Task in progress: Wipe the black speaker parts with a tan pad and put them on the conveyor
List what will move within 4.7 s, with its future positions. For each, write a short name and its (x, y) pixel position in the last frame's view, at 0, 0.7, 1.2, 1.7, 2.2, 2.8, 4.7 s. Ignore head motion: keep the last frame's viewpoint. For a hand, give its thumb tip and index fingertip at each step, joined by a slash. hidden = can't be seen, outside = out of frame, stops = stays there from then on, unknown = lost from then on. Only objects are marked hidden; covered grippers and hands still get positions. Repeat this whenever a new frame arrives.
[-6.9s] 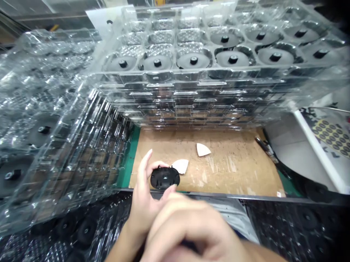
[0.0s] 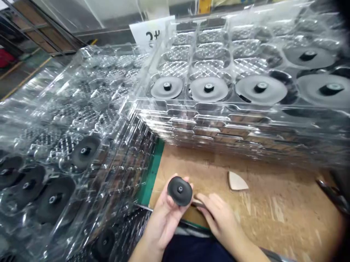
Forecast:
black round speaker part: (180, 191) (200, 209) (239, 239) (240, 242) (213, 214) (204, 230) outside
tan wedge-shaped pad: (198, 203) (202, 231) (236, 210) (224, 190) (234, 197) (204, 253) (212, 233)
left hand: (171, 196)/(177, 177) (210, 213)/(201, 183) (236, 240)/(230, 200) (246, 260)/(231, 202) (203, 218)/(205, 186) (207, 257)/(203, 196) outside/(236, 219)
right hand: (203, 203)/(197, 194) (212, 233)/(202, 215) (270, 261)/(248, 231) (263, 214)/(239, 201) (238, 207)/(229, 192) outside/(202, 239) outside

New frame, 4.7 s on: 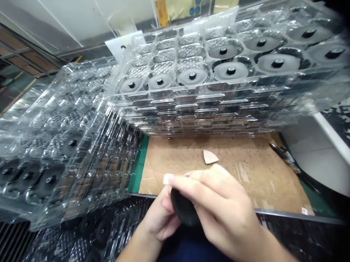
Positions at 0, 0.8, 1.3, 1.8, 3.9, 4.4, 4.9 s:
black round speaker part: (185, 207) (171, 179) (170, 193) (173, 208) (180, 207) (173, 203) (169, 196)
tan wedge-shaped pad: (170, 180) (164, 192) (181, 182) (150, 190) (179, 189) (167, 182) (141, 186)
left hand: (178, 201)/(191, 172) (170, 188)/(172, 165) (163, 200)/(172, 174) (164, 199)/(179, 186) (172, 209)/(188, 185) (163, 205)/(178, 184) unknown
right hand: (200, 202)/(182, 188) (176, 204)/(161, 188) (190, 196)/(177, 180) (173, 194)/(155, 190) (197, 196)/(181, 183) (178, 192)/(159, 194) (170, 188)/(153, 184)

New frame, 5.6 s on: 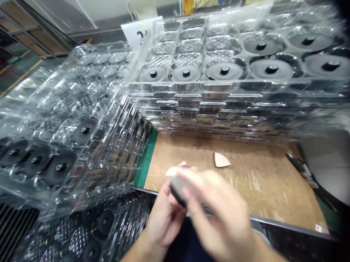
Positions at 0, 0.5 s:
tan wedge-shaped pad: (174, 175) (187, 205)
left hand: (179, 189)/(179, 167) (172, 200)/(178, 173)
right hand: (202, 193)/(191, 173) (199, 211)/(183, 200)

